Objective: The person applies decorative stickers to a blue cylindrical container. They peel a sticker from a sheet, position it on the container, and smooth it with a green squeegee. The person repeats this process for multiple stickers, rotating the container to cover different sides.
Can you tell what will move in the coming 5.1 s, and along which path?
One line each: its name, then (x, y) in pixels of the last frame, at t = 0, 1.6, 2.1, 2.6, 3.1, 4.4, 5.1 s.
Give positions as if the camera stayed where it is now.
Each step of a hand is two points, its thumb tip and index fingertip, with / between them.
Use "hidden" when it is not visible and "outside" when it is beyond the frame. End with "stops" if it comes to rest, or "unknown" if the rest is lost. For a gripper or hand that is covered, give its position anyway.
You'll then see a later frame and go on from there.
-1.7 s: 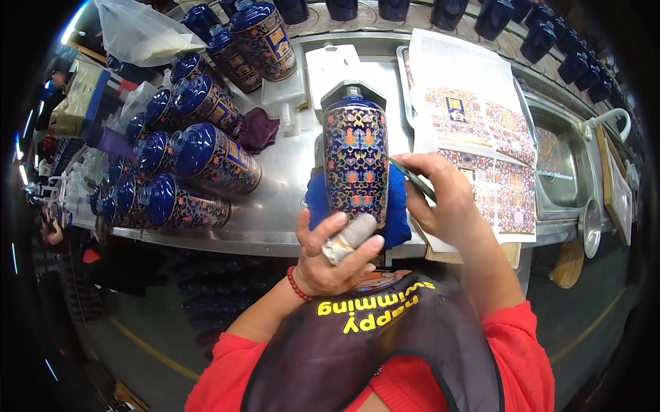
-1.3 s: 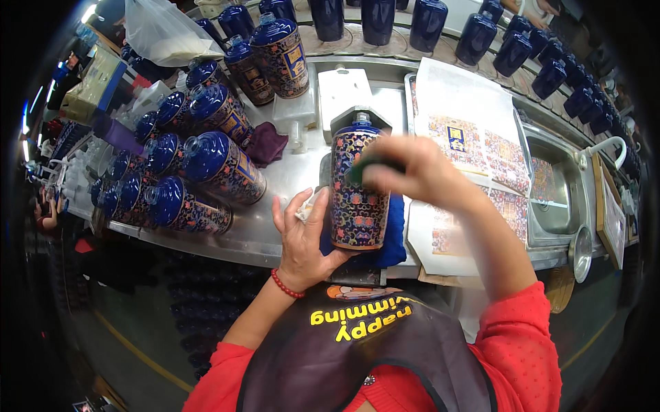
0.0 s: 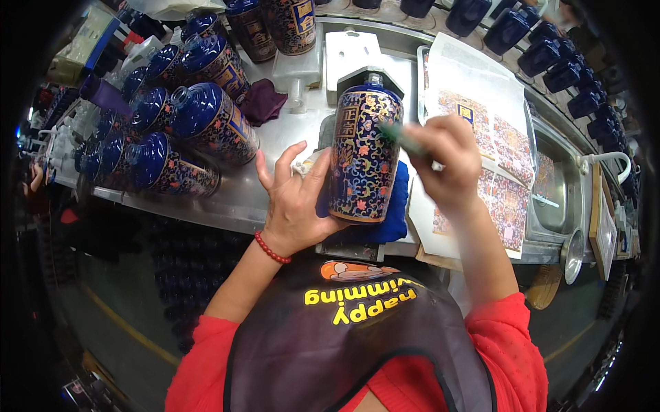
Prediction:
green squeegee: (405, 141) (366, 150) (399, 120) (379, 200) (367, 237) (417, 209) (372, 241)
left hand: (360, 216)/(330, 149) (362, 225)/(324, 153) (356, 221)/(341, 163) (361, 223)/(327, 150) (357, 220)/(329, 155) (352, 220)/(323, 154) (353, 219)/(343, 153)
right hand: (400, 167)/(394, 155) (373, 155)/(362, 138) (406, 138)/(406, 119) (385, 229)/(377, 211) (392, 243)/(383, 232) (405, 206)/(413, 196) (388, 251)/(385, 236)

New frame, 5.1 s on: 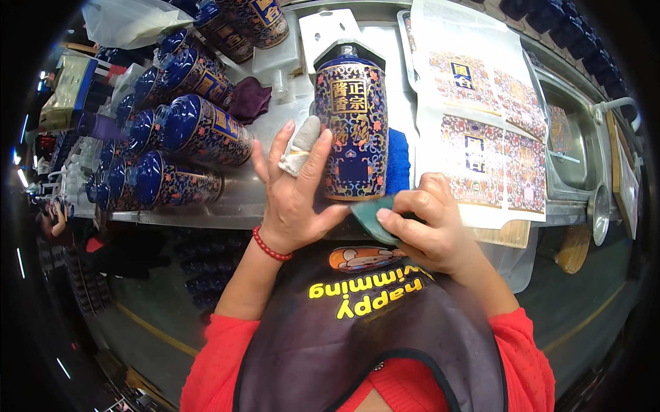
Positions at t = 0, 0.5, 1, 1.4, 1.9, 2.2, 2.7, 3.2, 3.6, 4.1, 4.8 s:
green squeegee: (375, 219) (405, 198) (413, 194) (403, 190) (403, 190) (412, 182) (405, 182) stops
left hand: (353, 199)/(328, 133) (337, 189)/(318, 131) (357, 211)/(325, 140) (339, 203)/(356, 196) (342, 205)/(363, 208) (353, 203)/(356, 169) (357, 224)/(323, 133) (362, 145)/(335, 77) (369, 133)/(344, 71) (380, 153)/(335, 67) (389, 169)/(324, 72)
right hand: (396, 228)/(387, 213) (397, 207)/(399, 192) (406, 197)/(409, 187) (396, 189)/(400, 179) (397, 187)/(400, 178) (409, 177)/(409, 173) (398, 180)/(401, 170) (401, 185)/(403, 172) (399, 184)/(402, 172) stops

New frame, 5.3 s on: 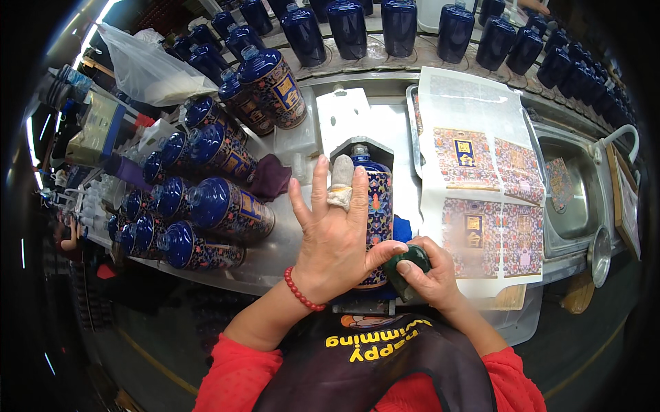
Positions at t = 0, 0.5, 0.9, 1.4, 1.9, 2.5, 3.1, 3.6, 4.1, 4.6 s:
green squeegee: (406, 266) (405, 267) (403, 267) (402, 266) (401, 265) (405, 261) (381, 205) (388, 210) (394, 213) (399, 216)
left hand: (405, 249)/(356, 168) (403, 244)/(353, 168) (405, 247)/(360, 166) (399, 240)/(353, 165) (399, 240)/(355, 163) (404, 266)/(368, 182) (375, 286)/(334, 224) (379, 298)/(334, 208) (379, 292)/(346, 202) (372, 295)/(358, 215)
right hand: (398, 265)/(401, 253) (397, 266)/(401, 253) (398, 265)/(401, 253) (398, 265)/(400, 251) (397, 264)/(400, 251) (402, 259)/(404, 246) (377, 226)/(381, 214) (403, 235)/(385, 204) (397, 238)/(377, 207) (396, 238)/(376, 206)

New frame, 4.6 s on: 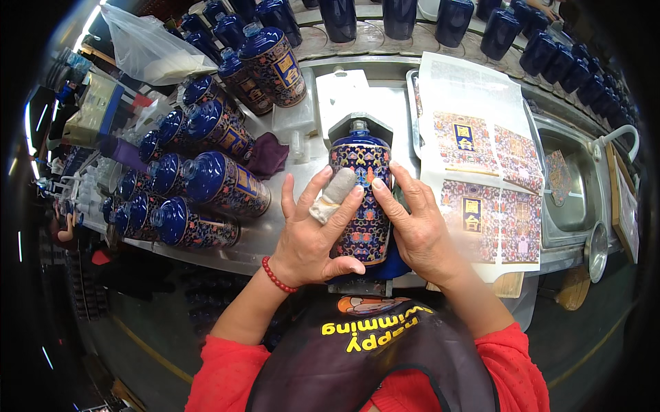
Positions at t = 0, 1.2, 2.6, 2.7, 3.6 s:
left hand: (369, 273)/(356, 191) (368, 269)/(365, 196) (365, 273)/(362, 222) (364, 282)/(364, 234) (352, 247)/(350, 207)

